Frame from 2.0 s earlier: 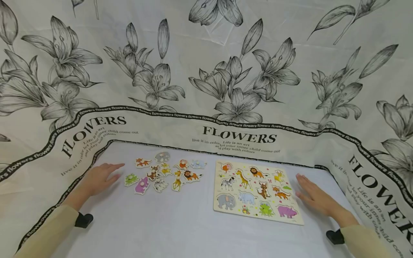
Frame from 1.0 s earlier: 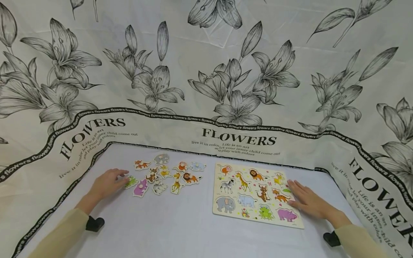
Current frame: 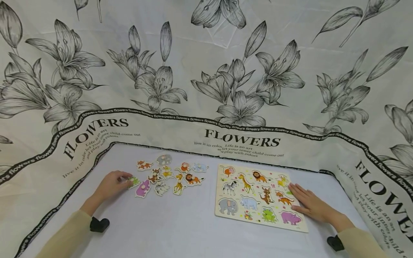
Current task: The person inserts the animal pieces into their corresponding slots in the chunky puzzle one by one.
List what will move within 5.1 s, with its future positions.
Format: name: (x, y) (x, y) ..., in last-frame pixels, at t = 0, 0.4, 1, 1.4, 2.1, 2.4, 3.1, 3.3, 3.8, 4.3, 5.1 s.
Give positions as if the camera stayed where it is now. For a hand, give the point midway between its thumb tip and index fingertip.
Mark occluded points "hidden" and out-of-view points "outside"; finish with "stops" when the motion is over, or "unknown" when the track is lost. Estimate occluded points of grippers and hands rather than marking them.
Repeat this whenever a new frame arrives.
green frog puzzle piece: (134, 182) (135, 182) (134, 182) (134, 183) (134, 182) (132, 182) (138, 182) (140, 181) (148, 180) (156, 182) (168, 184)
left hand: (140, 179) (141, 180) (140, 181) (140, 181) (139, 180) (137, 179) (142, 179) (145, 180) (152, 179) (161, 180) (174, 181)

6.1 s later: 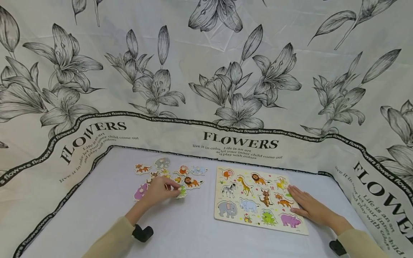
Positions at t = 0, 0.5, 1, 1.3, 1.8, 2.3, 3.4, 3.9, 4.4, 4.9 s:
green frog puzzle piece: (183, 191) (193, 195) (204, 197) (209, 198) (219, 201) (227, 204) (246, 210) (253, 212) (259, 214) (264, 215)
left hand: (188, 190) (198, 193) (208, 194) (214, 196) (224, 198) (232, 200) (250, 205) (257, 207) (263, 210) (267, 210)

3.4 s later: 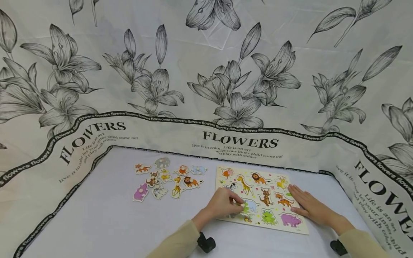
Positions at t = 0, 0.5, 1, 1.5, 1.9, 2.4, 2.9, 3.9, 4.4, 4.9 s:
green frog puzzle piece: (245, 209) (252, 212) (259, 214) (264, 215) (267, 216) stops
left hand: (250, 205) (256, 207) (263, 209) (267, 210) (271, 212) (274, 214) (275, 214) (275, 216) (275, 219) (272, 216)

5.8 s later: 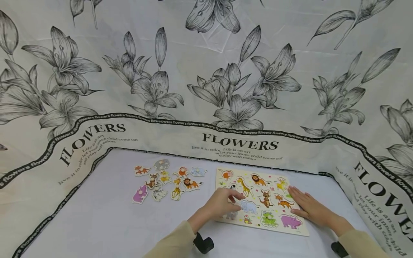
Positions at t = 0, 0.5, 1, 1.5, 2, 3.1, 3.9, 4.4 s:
left hand: (249, 202) (236, 193) (228, 188) (218, 180) (204, 177) (175, 176) (158, 177) (153, 182)

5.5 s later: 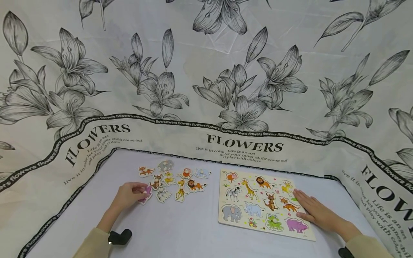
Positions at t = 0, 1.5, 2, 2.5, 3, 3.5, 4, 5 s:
purple hippo puzzle piece: (146, 193) (148, 193) (150, 189) (160, 186) (170, 186) (182, 188) (194, 189) (215, 191)
left hand: (155, 190) (154, 192) (156, 188) (165, 185) (176, 186) (187, 187) (198, 189) (219, 189)

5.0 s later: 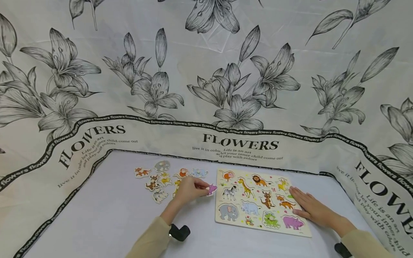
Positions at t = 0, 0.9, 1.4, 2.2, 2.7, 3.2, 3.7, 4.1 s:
purple hippo puzzle piece: (211, 190) (226, 194) (234, 202) (250, 210) (261, 211) (269, 214) (277, 215) (284, 217)
left hand: (215, 188) (231, 194) (239, 200) (254, 208) (264, 209) (272, 212) (280, 213) (286, 215)

